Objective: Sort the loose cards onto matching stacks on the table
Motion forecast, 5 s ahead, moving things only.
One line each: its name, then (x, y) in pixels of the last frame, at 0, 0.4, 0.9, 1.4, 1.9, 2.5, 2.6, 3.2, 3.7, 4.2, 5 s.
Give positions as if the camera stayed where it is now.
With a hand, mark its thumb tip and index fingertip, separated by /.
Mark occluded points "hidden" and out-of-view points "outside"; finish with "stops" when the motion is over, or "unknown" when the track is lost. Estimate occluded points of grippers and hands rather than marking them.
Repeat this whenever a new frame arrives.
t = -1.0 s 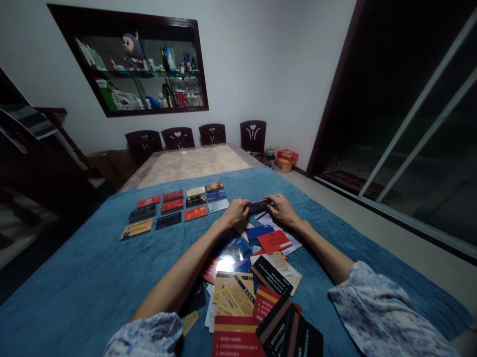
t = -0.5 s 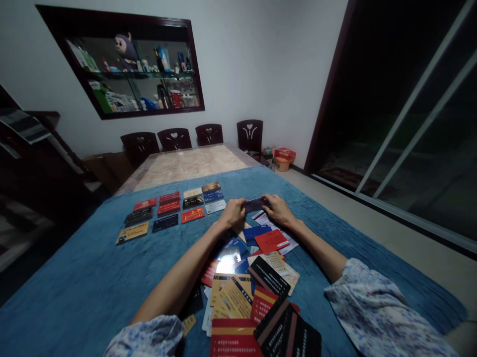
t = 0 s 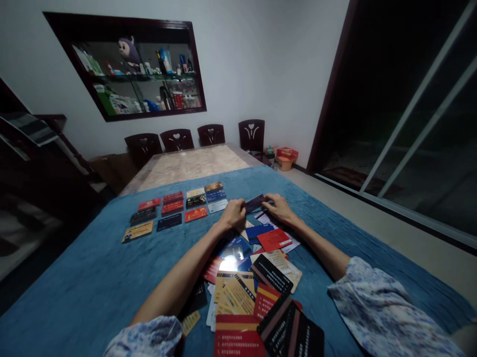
pale lavender printed card: (254, 204) (245, 204) (241, 206) (233, 210) (228, 214) (227, 215) (227, 214) (226, 215) (217, 205) stops
left hand: (242, 208)/(246, 211) (236, 209)/(240, 206) (233, 203)/(239, 202) (220, 215)/(231, 200) (217, 225)/(223, 208) (220, 226)/(223, 211) (220, 226)/(223, 213) (220, 226)/(222, 215) (210, 215)/(211, 205) (211, 215)/(212, 209) (211, 215)/(215, 210)
right hand: (262, 203)/(261, 204) (252, 203)/(249, 203) (244, 208)/(240, 209) (238, 206)/(236, 206) (237, 212)/(234, 207) (237, 221)/(229, 209) (237, 221)/(229, 209) (238, 221)/(230, 213) (229, 209)/(223, 203) stops

